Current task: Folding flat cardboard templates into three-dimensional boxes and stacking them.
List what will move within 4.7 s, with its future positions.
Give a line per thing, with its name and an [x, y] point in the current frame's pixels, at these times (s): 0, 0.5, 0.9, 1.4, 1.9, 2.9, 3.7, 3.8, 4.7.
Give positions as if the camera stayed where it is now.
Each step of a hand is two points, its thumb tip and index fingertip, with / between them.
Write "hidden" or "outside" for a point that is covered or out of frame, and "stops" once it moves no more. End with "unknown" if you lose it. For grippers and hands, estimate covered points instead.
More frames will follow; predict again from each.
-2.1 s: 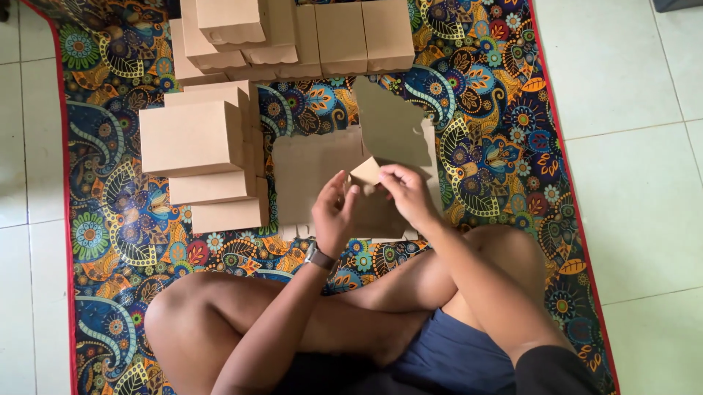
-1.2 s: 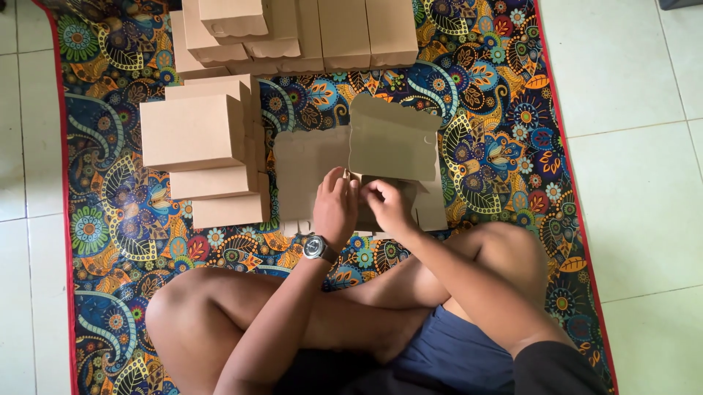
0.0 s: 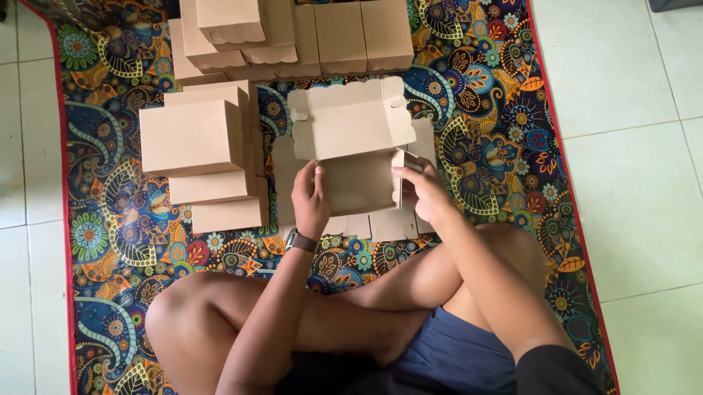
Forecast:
brown cardboard box with scalloped lid: [351, 151] [320, 170] [327, 181] [330, 178] [325, 177] [358, 170] [385, 191] [387, 188] [382, 184]
left hand: [320, 168]/[317, 161] [356, 187]/[341, 181] [343, 189]/[341, 173] [358, 196]/[365, 183] [362, 198]/[364, 183] [333, 175]/[318, 156] [370, 187]/[371, 178] [371, 189]/[373, 179] [369, 187]/[366, 186]
right hand: [390, 166]/[406, 157] [353, 218]/[369, 189] [378, 194]/[374, 190] [379, 192]/[378, 197] [373, 196]/[373, 199] [381, 182]/[394, 164] [397, 182]/[383, 199] [397, 184]/[393, 201] [376, 189]/[381, 191]

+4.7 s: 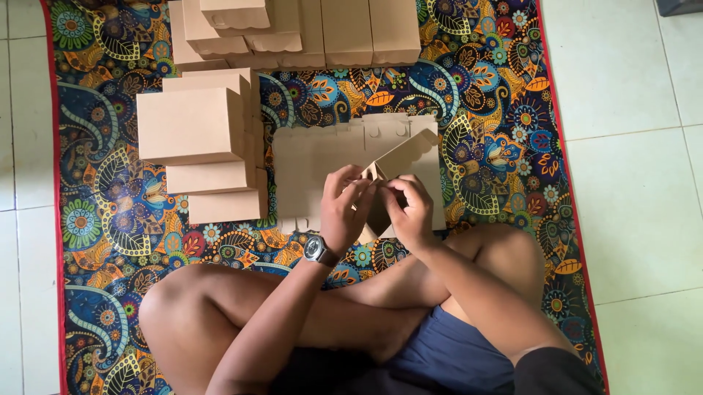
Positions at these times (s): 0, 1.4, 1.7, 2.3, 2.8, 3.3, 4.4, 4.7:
brown cardboard box with scalloped lid: [387, 181] [383, 186] [362, 184] [337, 169] [341, 169] [347, 168] [353, 178] [353, 174]
left hand: [373, 184]/[370, 182] [354, 174]/[348, 163] [313, 157]/[316, 144] [359, 187]/[358, 184] [379, 196]/[376, 182] [390, 211]/[374, 175] [305, 172]/[317, 155] [310, 177]/[319, 162]
right hand: [380, 186]/[384, 188] [396, 172]/[401, 169] [413, 167]/[414, 161] [379, 184]/[381, 185] [380, 186]/[381, 188] [375, 180]/[393, 161] [406, 168]/[384, 149] [401, 177]/[379, 154]

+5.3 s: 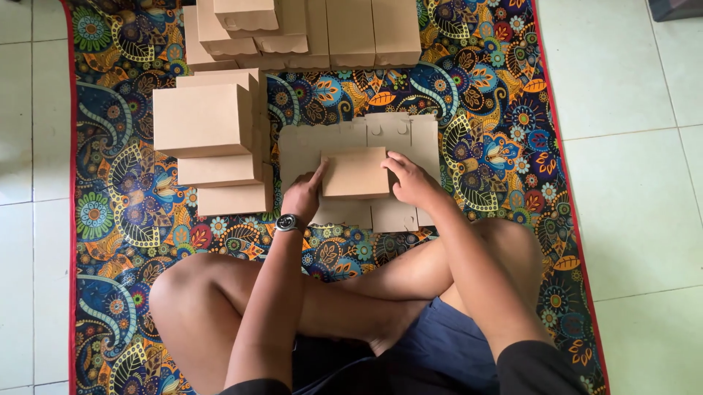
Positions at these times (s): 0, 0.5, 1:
left hand: [313, 184]/[325, 161] [315, 187]/[316, 155] [339, 190]/[325, 168]
right hand: [400, 184]/[384, 167] [398, 191]/[383, 170] [380, 199]/[374, 164]

